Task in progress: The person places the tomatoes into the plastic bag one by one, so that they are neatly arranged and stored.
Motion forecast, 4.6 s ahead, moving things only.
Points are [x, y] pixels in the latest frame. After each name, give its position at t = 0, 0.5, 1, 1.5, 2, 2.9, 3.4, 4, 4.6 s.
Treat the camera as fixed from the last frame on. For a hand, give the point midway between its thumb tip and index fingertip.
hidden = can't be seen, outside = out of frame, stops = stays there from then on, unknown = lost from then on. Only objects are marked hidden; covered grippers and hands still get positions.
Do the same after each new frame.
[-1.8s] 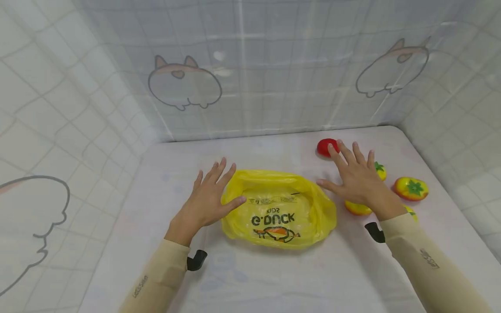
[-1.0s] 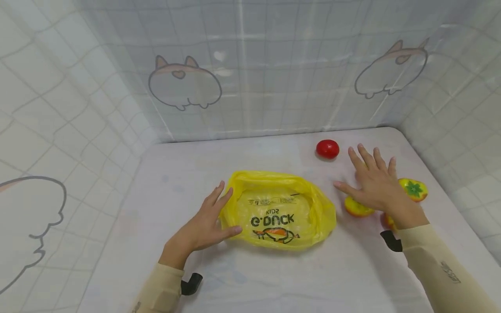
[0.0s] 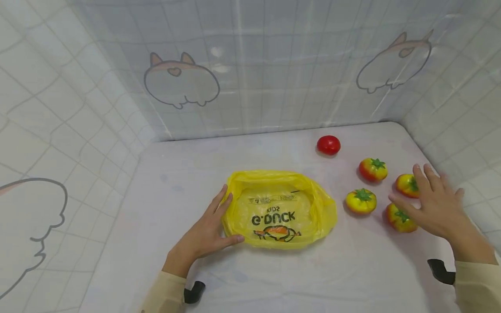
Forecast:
yellow-red tomato with green stem: [401, 218] [401, 218] [401, 218] [401, 218] [401, 218] [399, 215] [398, 214] [397, 209] [398, 200]
left hand: [231, 217] [229, 222] [231, 226] stops
right hand: [401, 182] [414, 190] [414, 192] [417, 192] [416, 205] [400, 217] [399, 217] [398, 212] [399, 202]

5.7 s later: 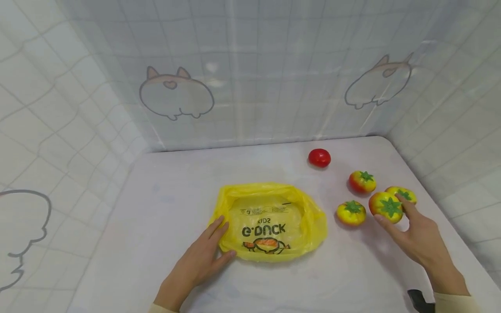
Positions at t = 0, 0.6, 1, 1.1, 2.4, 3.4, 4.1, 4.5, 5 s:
yellow-red tomato with green stem: [385, 207] [373, 201] [356, 192] [354, 192] [311, 191] [278, 194] [265, 196] [256, 199] [242, 205]
right hand: [384, 208] [371, 201] [354, 193] [350, 192] [306, 190] [272, 194] [259, 197] [249, 200] [235, 207]

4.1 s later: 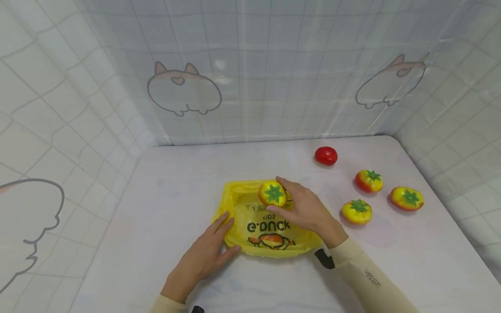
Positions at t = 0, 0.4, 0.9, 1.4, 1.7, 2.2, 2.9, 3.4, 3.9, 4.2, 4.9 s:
yellow-red tomato with green stem: [272, 194] [263, 197] [249, 202] [247, 203] [247, 205] [247, 204] [249, 207] stops
right hand: [266, 194] [255, 197] [241, 203] [240, 204] [239, 205] [241, 202] [242, 200] [246, 200] [255, 191] [260, 188] [271, 185]

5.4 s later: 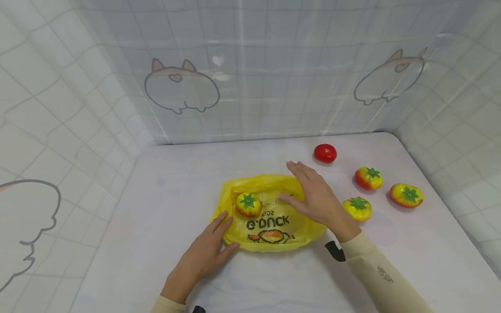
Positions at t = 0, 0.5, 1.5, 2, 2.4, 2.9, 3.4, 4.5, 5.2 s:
right hand: [278, 182] [292, 185] [313, 190] [323, 193] [329, 193] [338, 196] [344, 200] [355, 214] [353, 212]

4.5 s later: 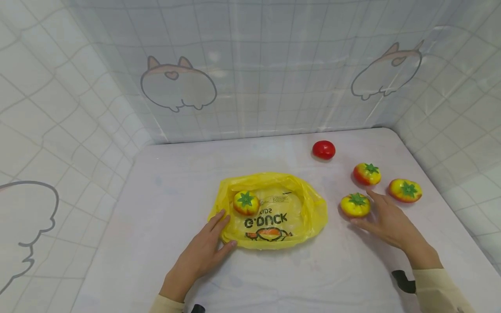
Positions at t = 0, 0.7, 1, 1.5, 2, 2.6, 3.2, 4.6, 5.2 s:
mostly yellow tomato with green stem: [355, 205] [354, 204] [353, 205] [355, 201] [354, 191] [340, 184] [320, 180] [274, 191] [271, 194]
right hand: [353, 209] [351, 208] [346, 207] [347, 203] [347, 192] [333, 185] [313, 181] [267, 192] [264, 196]

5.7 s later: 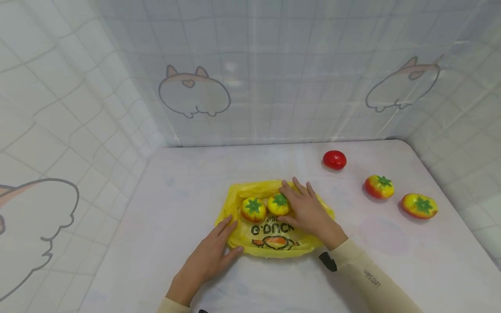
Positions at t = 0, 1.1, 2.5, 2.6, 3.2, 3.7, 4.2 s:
right hand: [272, 205] [272, 204] [306, 185] [311, 183] [336, 179] [361, 175] [383, 176]

